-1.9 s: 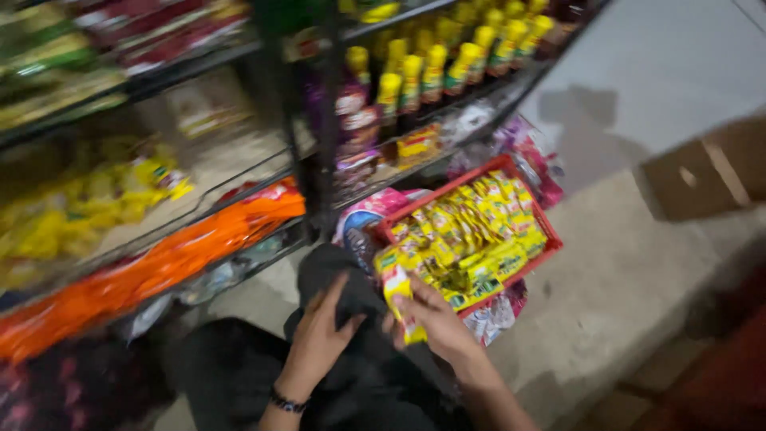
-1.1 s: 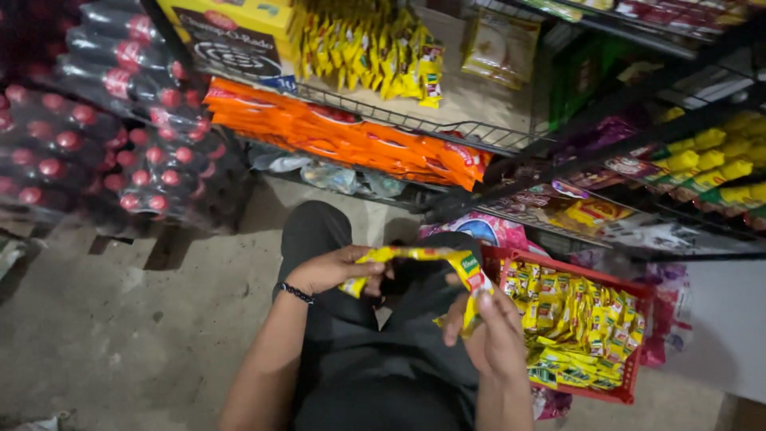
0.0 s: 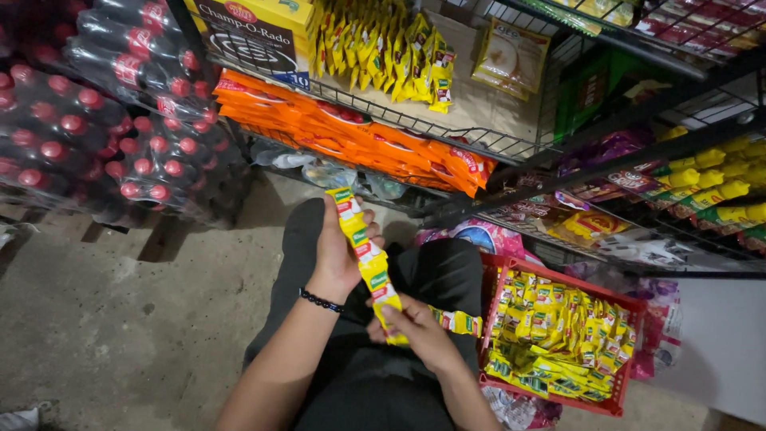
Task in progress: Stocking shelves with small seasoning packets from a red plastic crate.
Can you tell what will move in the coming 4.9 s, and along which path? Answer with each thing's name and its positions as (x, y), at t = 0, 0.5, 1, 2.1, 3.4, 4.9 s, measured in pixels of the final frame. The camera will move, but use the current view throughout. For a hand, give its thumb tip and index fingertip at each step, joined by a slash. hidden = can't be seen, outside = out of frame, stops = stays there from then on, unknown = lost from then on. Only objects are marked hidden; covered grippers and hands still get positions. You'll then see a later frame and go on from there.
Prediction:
strip of yellow seasoning packets: (370, 263) (337, 260) (382, 281) (420, 269) (386, 287) (395, 306)
left hand: (325, 196)/(357, 203) (247, 188)/(285, 187) (335, 199)/(365, 220) (426, 258)/(427, 241) (333, 213)/(357, 221) (337, 213)/(370, 221)
right hand: (386, 307)/(374, 306) (410, 327)/(412, 320) (447, 322)/(439, 312) (433, 273)/(432, 266) (447, 344)/(429, 319) (477, 374)/(460, 339)

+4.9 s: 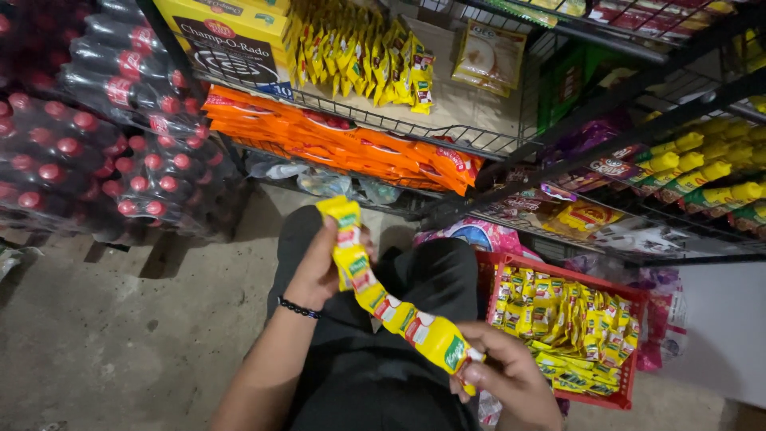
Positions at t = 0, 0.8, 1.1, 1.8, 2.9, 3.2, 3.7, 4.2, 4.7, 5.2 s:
strip of yellow seasoning packets: (385, 305) (402, 275) (395, 262) (411, 251) (509, 129) (491, 122) (431, 125) (432, 124) (429, 119) (432, 116)
left hand: (324, 219)/(357, 225) (395, 266)/(409, 249) (396, 251)/(403, 238) (394, 228)/(408, 227) (437, 136)/(440, 123) (430, 126)/(419, 112) (421, 116)/(423, 96) (418, 116)/(423, 92) (419, 106)/(413, 83) (419, 110)/(416, 93)
right hand: (467, 367)/(449, 334) (436, 260)/(419, 240) (424, 257)/(426, 231) (397, 273)/(429, 221) (530, 105)/(512, 102) (512, 95)/(494, 91) (432, 102)/(427, 113) (442, 123)/(451, 118) (445, 120)/(452, 112) (442, 117)/(450, 108)

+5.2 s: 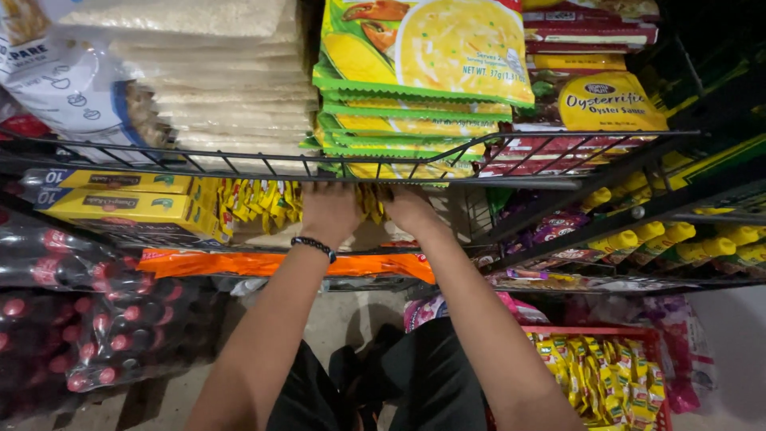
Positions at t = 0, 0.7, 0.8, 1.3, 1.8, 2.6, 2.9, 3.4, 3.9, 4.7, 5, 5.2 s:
strip of yellow seasoning packets: hidden hidden hidden hidden hidden hidden hidden (534, 404) outside (403, 402) outside outside
left hand: (352, 206)/(347, 188) (349, 209)/(340, 183) (350, 210)/(342, 181) (384, 231)/(384, 204) (408, 347)/(406, 322) (479, 382)/(486, 393) (484, 382)/(477, 385) (504, 395)/(501, 386) outside/(544, 423) (294, 373)/(325, 353) (192, 385)/(267, 356) (188, 386)/(263, 375)
right hand: (381, 202)/(389, 188) (375, 200)/(383, 193) (375, 200)/(384, 194) (391, 199)/(390, 187) (423, 225)/(427, 220) (519, 427)/(519, 415) (523, 406)/(535, 396) (517, 413)/(518, 408) outside outside/(509, 416) outside outside

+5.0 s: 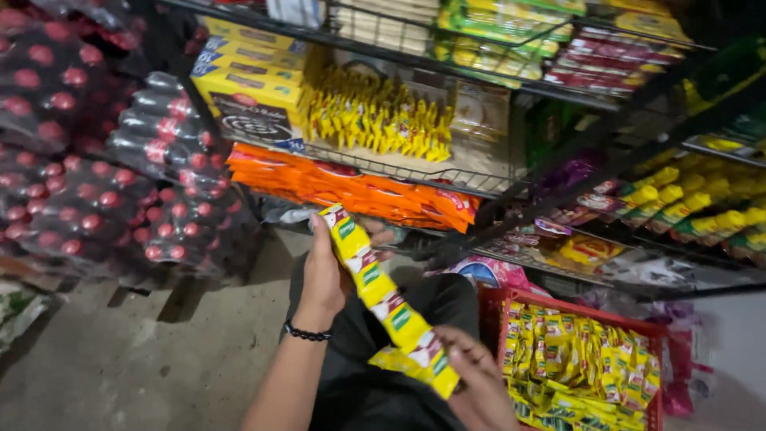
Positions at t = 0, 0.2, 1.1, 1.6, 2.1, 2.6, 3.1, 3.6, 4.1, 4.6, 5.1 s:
strip of yellow seasoning packets: (383, 299) (374, 297) (410, 310) (384, 312) (356, 314) (402, 338) (428, 324) (429, 310) (398, 297) (386, 288) (401, 296)
left hand: (315, 218)/(365, 220) (308, 223)/(358, 234) (402, 272)/(423, 269) (350, 251)/(377, 258) (273, 233)/(309, 231) (364, 248)/(387, 257) (412, 283)/(431, 287) (425, 291)/(438, 280) (390, 266)/(403, 255) (359, 249)/(380, 246) (380, 257)/(403, 260)
right hand: (456, 349)/(438, 333) (430, 347)/(418, 336) (423, 330)/(412, 338) (403, 349)/(403, 355) (428, 400)/(421, 381) (476, 402)/(465, 379) (459, 347)/(446, 323) (447, 306)/(458, 282) (423, 324)/(431, 286) (430, 344)/(426, 311) (423, 342)/(442, 289)

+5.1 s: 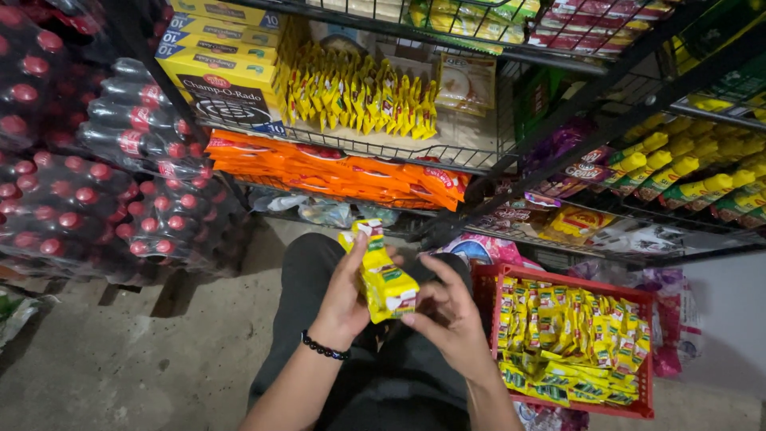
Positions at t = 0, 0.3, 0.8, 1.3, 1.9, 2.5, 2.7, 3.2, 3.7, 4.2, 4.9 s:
strip of yellow seasoning packets: (381, 275) (382, 279) (385, 271) (401, 229) (464, 125) (464, 145) (462, 151) (437, 153) (435, 145) (433, 147) (430, 149)
left hand: (356, 237)/(380, 238) (366, 240)/(391, 245) (374, 243)/(381, 236) (385, 212)/(395, 209) (446, 99)/(458, 107) (434, 154)/(431, 143) (422, 158)/(424, 139) (414, 148)/(417, 142) (419, 145)/(421, 132) (418, 145)/(422, 125) (426, 141)/(425, 121)
right hand: (406, 318)/(422, 264) (405, 294)/(409, 275) (416, 286)/(407, 256) (404, 261)/(424, 219) (469, 116)/(483, 120) (473, 125)/(471, 126) (468, 133)/(470, 127) (442, 139)/(446, 132) (443, 119)/(454, 114) (430, 121)/(448, 109) (437, 129)/(446, 117)

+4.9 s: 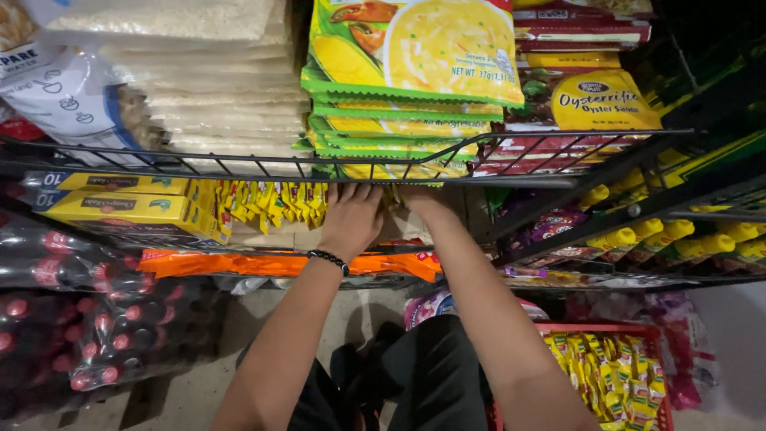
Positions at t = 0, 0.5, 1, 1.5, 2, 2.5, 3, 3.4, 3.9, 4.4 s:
left hand: (381, 213)/(376, 191) (385, 199)/(377, 200) (375, 199)/(370, 191) (376, 199)/(373, 185) (332, 192)/(319, 200) (351, 211)/(327, 190) (457, 394)/(452, 363) (539, 423)/(535, 404) (509, 400)/(503, 388) (509, 400)/(499, 387)
right hand: (397, 178)/(406, 162) (399, 186)/(409, 174) (393, 192)/(400, 177) (393, 201)/(399, 200) (396, 190)/(412, 173) (402, 176)/(423, 165) (468, 360)/(472, 378) outside (520, 429)/(518, 430) (521, 391)/(531, 380)

